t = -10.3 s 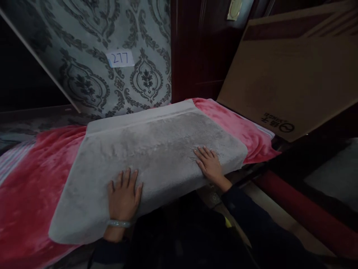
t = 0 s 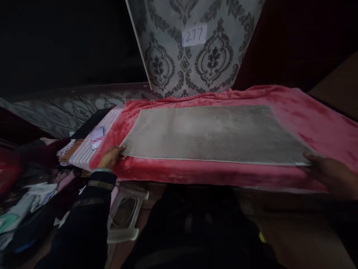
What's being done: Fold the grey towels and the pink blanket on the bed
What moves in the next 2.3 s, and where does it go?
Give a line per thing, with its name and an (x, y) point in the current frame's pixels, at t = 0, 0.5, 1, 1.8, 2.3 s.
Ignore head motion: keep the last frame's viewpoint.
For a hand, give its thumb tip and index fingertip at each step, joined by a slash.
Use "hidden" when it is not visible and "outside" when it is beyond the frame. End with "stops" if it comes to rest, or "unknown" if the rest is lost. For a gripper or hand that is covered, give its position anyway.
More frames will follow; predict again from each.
grey towel: (206, 132) (207, 133) (204, 132) (196, 132) (195, 132)
left hand: (128, 148)/(125, 149) (124, 148)/(122, 149) (122, 147)/(119, 145) (161, 153)/(164, 152) (157, 153)/(161, 153)

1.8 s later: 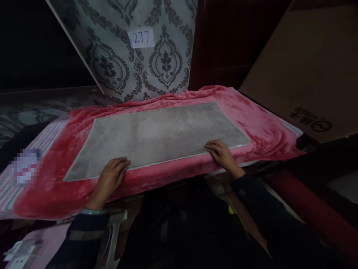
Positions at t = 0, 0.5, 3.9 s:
left hand: (126, 167)/(130, 164) (123, 168)/(128, 167) (122, 149)/(117, 141)

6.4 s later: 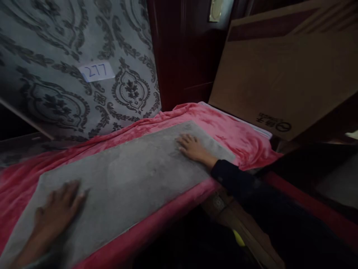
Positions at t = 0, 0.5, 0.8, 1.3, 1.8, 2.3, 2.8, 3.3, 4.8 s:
right hand: (180, 146)/(179, 137) (208, 149)/(210, 142) (221, 150)/(221, 144) (210, 168)/(205, 158) (158, 190)/(152, 177) (130, 228)/(121, 228) (128, 221)/(119, 216) (132, 240)/(121, 225) (204, 162)/(203, 152)

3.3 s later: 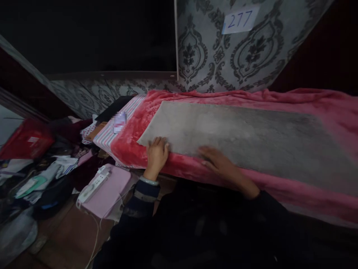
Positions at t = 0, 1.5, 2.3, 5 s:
left hand: (169, 144)/(168, 138) (234, 154)/(236, 144) (231, 160)/(233, 147) (166, 108)/(162, 105)
right hand: (202, 160)/(196, 148) (305, 158)/(310, 148) (298, 155)/(303, 147) unknown

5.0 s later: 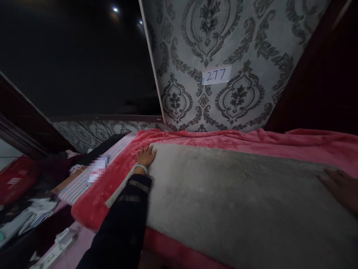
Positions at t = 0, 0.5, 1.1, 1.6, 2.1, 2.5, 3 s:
left hand: (155, 151)/(152, 146) (197, 160)/(197, 149) (206, 159)/(205, 149) (167, 144)/(160, 141) (148, 160)/(149, 152) (148, 188)/(148, 174) (147, 208)/(147, 188)

